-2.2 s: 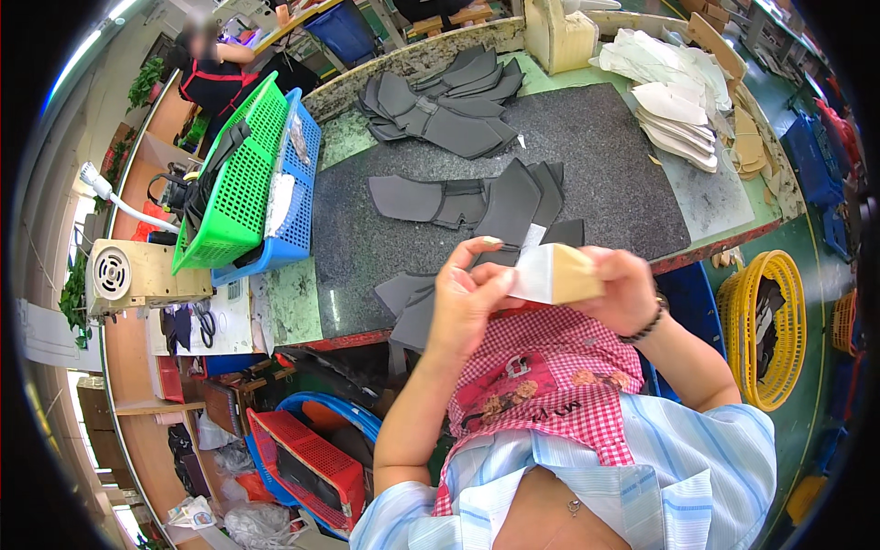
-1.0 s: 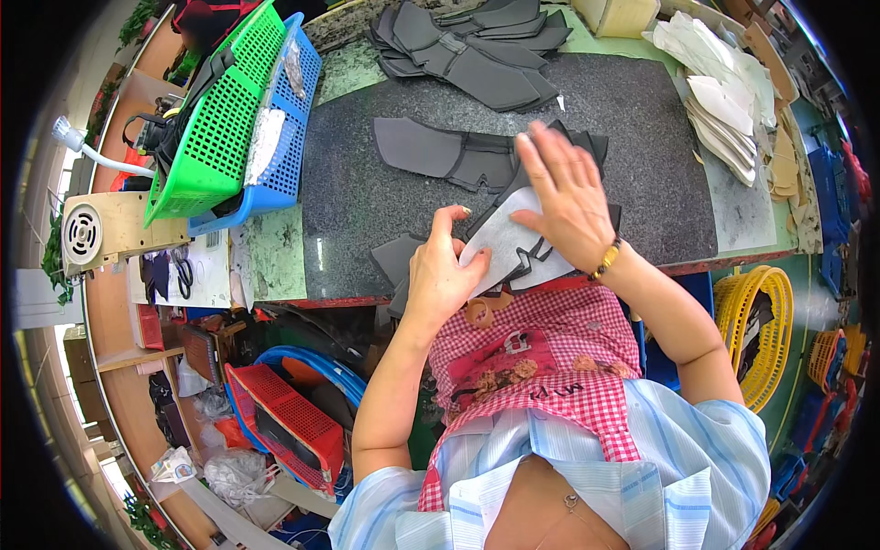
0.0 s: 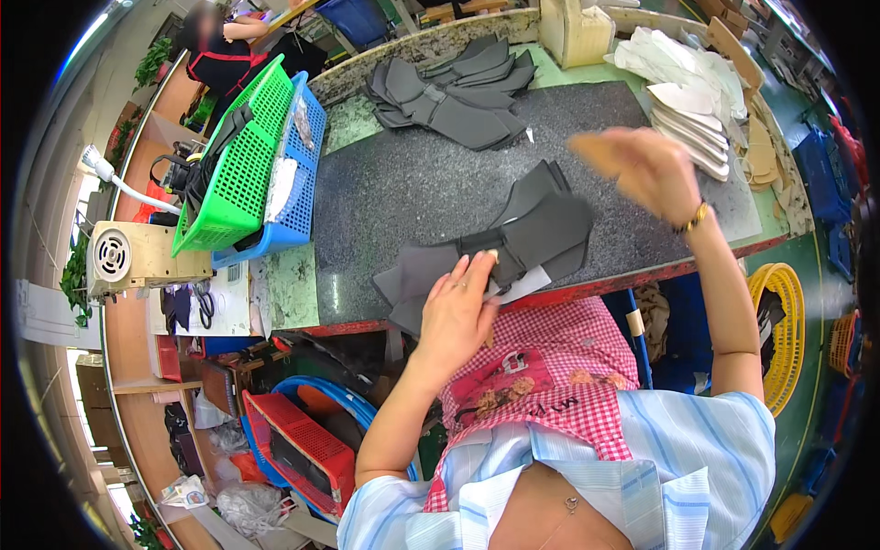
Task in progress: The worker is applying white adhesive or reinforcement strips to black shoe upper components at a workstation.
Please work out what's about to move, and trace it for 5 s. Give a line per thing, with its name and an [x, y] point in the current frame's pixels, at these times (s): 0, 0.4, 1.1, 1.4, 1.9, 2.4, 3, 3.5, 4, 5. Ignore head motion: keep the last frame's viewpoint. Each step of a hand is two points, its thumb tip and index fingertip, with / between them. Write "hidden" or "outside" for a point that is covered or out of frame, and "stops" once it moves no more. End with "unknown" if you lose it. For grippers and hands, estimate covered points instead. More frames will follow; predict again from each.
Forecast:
white adhesive strip: [527, 283] [527, 283] [527, 283] [527, 283] [527, 283] [527, 283] [480, 330] hidden hidden hidden
white adhesive strip: [602, 153] [544, 219] [519, 309] [548, 290] [484, 250] [490, 247] [519, 256] [229, 453] hidden hidden
black shoe upper: [474, 286] [474, 286] [474, 286] [474, 286] [474, 286] [474, 286] [492, 308] [213, 448] hidden hidden
black shoe upper: [487, 252] [483, 245] [483, 245] [483, 245] [483, 245] [483, 245] [498, 260] [206, 449] hidden hidden
left hand: [491, 293]/[490, 250] [499, 255]/[478, 224] [466, 294]/[446, 250] [535, 321]/[496, 234] [460, 268]/[439, 234] [461, 257]/[438, 217] [504, 278]/[486, 215] [274, 464]/[239, 464] [333, 291]/[315, 260] [539, 256]/[504, 195]
right hand: [624, 162]/[611, 139] [524, 252]/[521, 242] [637, 323]/[647, 337] [560, 322]/[549, 276] [512, 247]/[509, 222] [487, 332]/[472, 282] [479, 344]/[473, 324] [494, 350]/[482, 344] [484, 90]/[490, 77] [655, 142]/[649, 125]

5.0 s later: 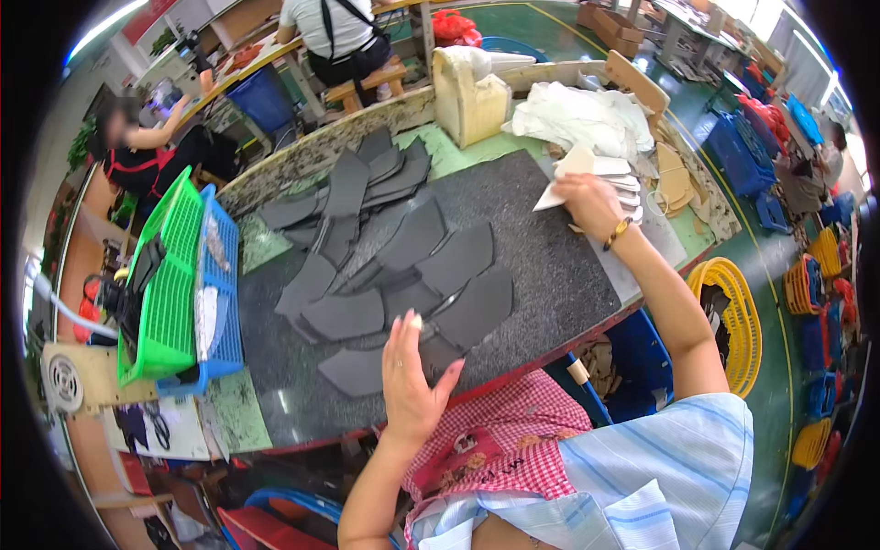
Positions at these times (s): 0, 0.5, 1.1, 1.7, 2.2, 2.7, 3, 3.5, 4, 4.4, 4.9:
white adhesive strip: [565, 175] [447, 335] [471, 374] [428, 374] [435, 345] [428, 348] hidden hidden hidden hidden hidden
white adhesive strip: hidden hidden hidden hidden hidden [591, 165] [577, 174] [469, 332] [477, 349] [472, 385] [457, 404]
black shoe upper: [406, 293] [406, 293] [406, 293] [406, 293] [406, 293] [408, 283] [418, 344] stops
left hand: [463, 359]/[416, 315] [439, 353]/[413, 329] [418, 383]/[401, 355] [419, 390]/[387, 354] [417, 364]/[389, 334] [390, 309]/[395, 275] [412, 383]/[422, 350] [434, 367]/[415, 348] [445, 387]/[421, 352] [422, 395]/[406, 362] [434, 417]/[382, 360]
right hand: [562, 207]/[554, 191] [455, 347]/[458, 343] [539, 365]/[536, 380] [451, 359]/[430, 331] [454, 332]/[463, 273] [573, 179]/[582, 154] [579, 187]/[572, 183] [450, 368]/[446, 359] [466, 395]/[468, 402] [536, 380]/[542, 382] [471, 390]/[446, 371]

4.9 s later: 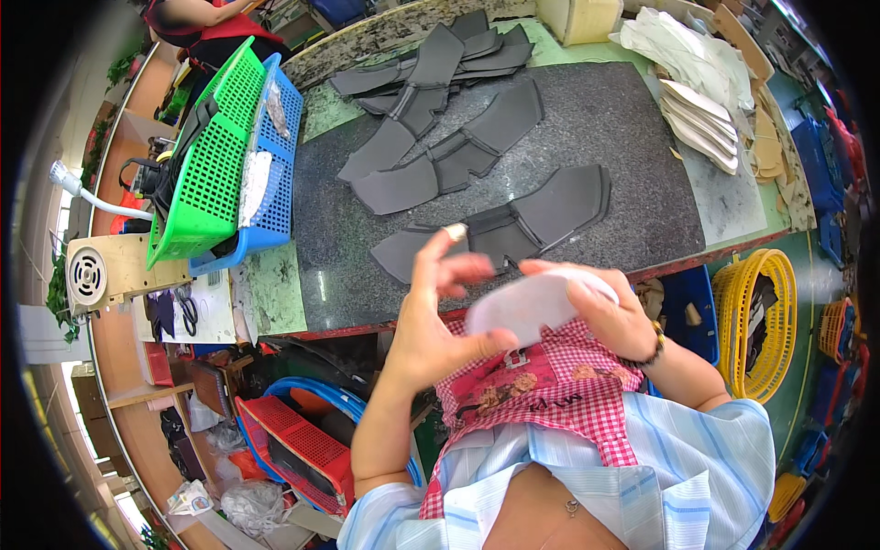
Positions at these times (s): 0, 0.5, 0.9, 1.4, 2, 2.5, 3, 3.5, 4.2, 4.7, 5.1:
white adhesive strip: [536, 302] [499, 238] [505, 232] hidden hidden hidden hidden hidden hidden hidden hidden
white adhesive strip: hidden hidden hidden [608, 226] [625, 296] [558, 331] [482, 240] [483, 222] [499, 251] stops
white adhesive strip: hidden hidden hidden hidden hidden hidden hidden hidden [676, 100] [637, 158] [570, 224]
black shoe upper: [458, 158] [458, 158] [460, 156] [500, 235] [484, 226] stops
black shoe upper: [418, 107] [418, 107] [418, 107] [418, 107] [418, 107] [418, 107] [418, 107] [418, 107] [445, 157] [497, 250] [504, 240]
tan backing paper: hidden hidden hidden hidden hidden [597, 315] [500, 333] [422, 343] hidden hidden hidden
left hand: [512, 313]/[464, 234] [473, 250]/[453, 216] [458, 179]/[468, 145] [517, 258]/[488, 210] [535, 287]/[510, 248] [507, 300]/[483, 265] [462, 263]/[437, 223] [446, 275]/[418, 229] [423, 201]/[436, 172] [556, 258]/[532, 214] [565, 227]/[544, 188]
right hand: [560, 288]/[530, 262] [534, 218]/[534, 177] [637, 120]/[647, 86] [609, 222]/[596, 211] [548, 274]/[538, 275] [665, 326]/[676, 303] [528, 221]/[520, 190] [491, 326]/[472, 254] [689, 109]/[689, 106] [650, 161]/[657, 164] [576, 242]/[574, 221]

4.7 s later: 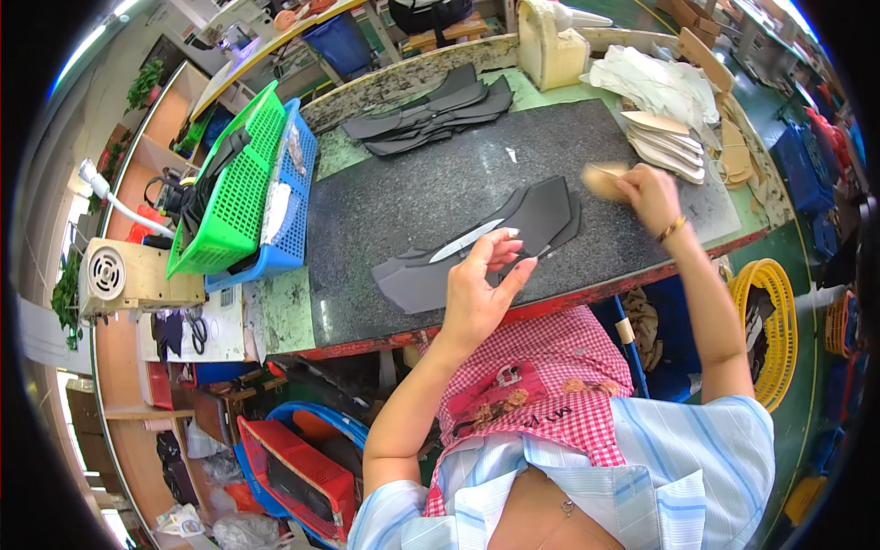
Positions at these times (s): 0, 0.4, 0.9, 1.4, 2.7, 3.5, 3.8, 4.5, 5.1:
white adhesive strip: [463, 242] [463, 242] [463, 242] [463, 242] [463, 242] [463, 242] [463, 242] [456, 218] hidden
white adhesive strip: [606, 181] [546, 240] [519, 246] [550, 246] [557, 260] [537, 259] [496, 259] [495, 262] hidden
white adhesive strip: hidden hidden hidden [587, 214] [587, 214] [587, 214] [587, 214] [569, 194] [559, 182]
black shoe upper: hidden hidden hidden hidden hidden hidden hidden [491, 277] [218, 462]
black shoe upper: hidden hidden hidden hidden hidden hidden hidden [490, 272] [219, 461]
black shoe upper: [465, 243] [465, 243] [465, 243] [465, 243] [465, 243] [465, 243] [465, 243] [471, 233] [219, 460]
black shoe upper: [481, 261] [487, 252] [487, 252] [487, 252] [487, 252] [487, 252] [487, 252] [487, 254] [219, 460]
left hand: [533, 268]/[511, 233] [540, 242]/[521, 211] [495, 252]/[470, 227] [516, 267]/[495, 240] [515, 264]/[496, 235] [458, 301]/[440, 254] [482, 279]/[451, 247] [474, 276]/[465, 219] [255, 482]/[227, 472]
right hand: [618, 183]/[625, 185] [553, 256]/[550, 238] [568, 239]/[562, 218] [543, 279]/[544, 281] [618, 236]/[600, 233] [556, 247]/[545, 226] [511, 252]/[507, 233] [568, 244]/[562, 220] [583, 197]/[583, 175]

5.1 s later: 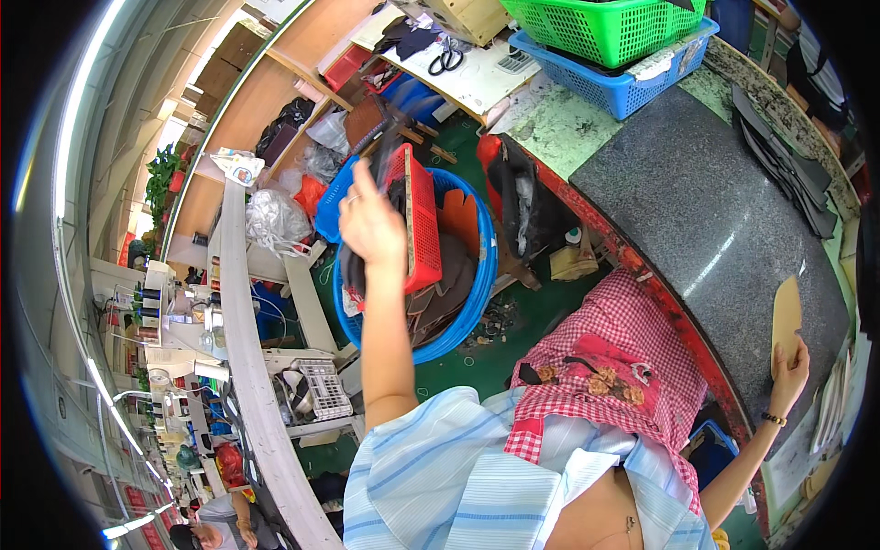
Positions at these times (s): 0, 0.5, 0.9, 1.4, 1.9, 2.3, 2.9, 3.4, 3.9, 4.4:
white adhesive strip: [787, 319] [739, 319] [775, 323] [784, 335] [788, 394] [781, 374] [806, 380] [748, 320] [755, 323] [756, 324]
black shoe upper: [386, 154] [423, 214] hidden hidden hidden hidden hidden hidden hidden hidden
black shoe upper: [386, 154] [423, 214] hidden hidden hidden hidden hidden hidden hidden hidden
black shoe upper: [386, 154] [423, 214] hidden hidden hidden hidden hidden hidden hidden hidden
black shoe upper: [386, 154] [423, 214] hidden hidden hidden hidden hidden hidden hidden hidden
black shoe upper: hidden hidden hidden hidden hidden hidden [712, 305] [730, 312] stops
black shoe upper: hidden hidden hidden hidden hidden hidden [760, 288] [760, 288] [760, 288] [769, 266]
black shoe upper: hidden hidden hidden hidden hidden [794, 161] [788, 261] stops
black shoe upper: hidden hidden hidden hidden hidden [790, 167] [787, 214] stops
left hand: [375, 201]/[364, 169] [590, 201]/[558, 145] [753, 304]/[772, 271] [748, 294]/[751, 267] [756, 365]/[795, 353] [776, 157]/[801, 144] [720, 353]/[763, 290] [725, 309]/[741, 270] [722, 306]/[742, 270] [771, 247]/[785, 241]
right hand: [783, 349]/[796, 339] [744, 356]/[753, 335] [760, 327]/[771, 314] [757, 359]/[754, 362] [788, 399]/[790, 380] [776, 379]/[781, 366] [800, 389]/[812, 373] [749, 333]/[752, 341] [694, 356]/[742, 319] [817, 349]/[835, 341]

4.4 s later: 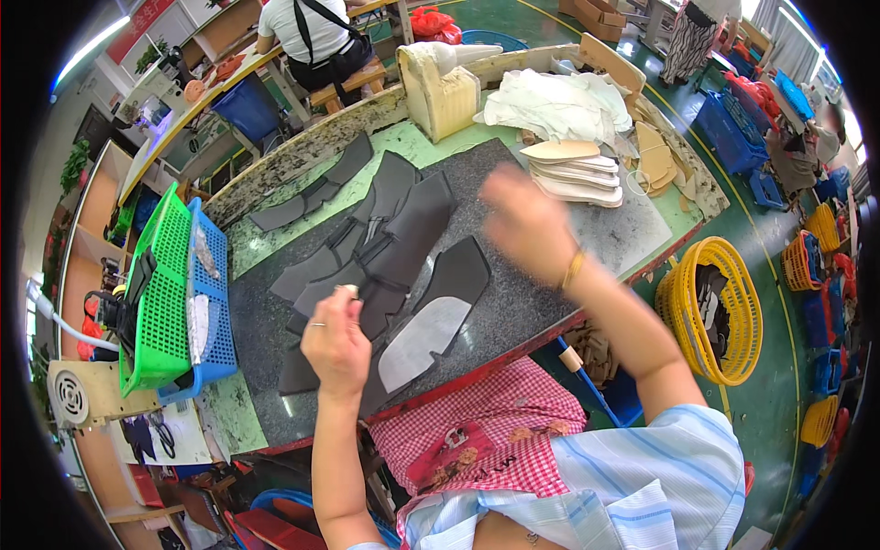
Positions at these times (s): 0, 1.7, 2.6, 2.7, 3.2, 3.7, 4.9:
white adhesive strip: hidden [482, 394] [413, 344] [416, 342] [448, 352] stops
white adhesive strip: hidden hidden hidden hidden [549, 157] [525, 201] [464, 305]
black shoe upper: [369, 313] [413, 342] [413, 342] [413, 342] [413, 342] hidden hidden
black shoe upper: [385, 264] [385, 264] [385, 264] [385, 264] [379, 258] [425, 334] [425, 335]
black shoe upper: [364, 310] [364, 310] [364, 310] [364, 310] [366, 277] [379, 290] [379, 290]
tan backing paper: hidden hidden [515, 314] [529, 319] [561, 286] stops
left hand: [354, 300]/[347, 287] [472, 419]/[488, 395] [424, 381]/[425, 348] [420, 378]/[422, 341] [365, 296]/[357, 268] [425, 369]/[421, 340] [449, 332]/[425, 300]
right hand: [491, 226]/[490, 195] [537, 411]/[493, 384] [455, 330]/[453, 295] [531, 259]/[520, 241] [564, 165]/[564, 160] [547, 212]/[539, 206] [469, 342]/[474, 338]

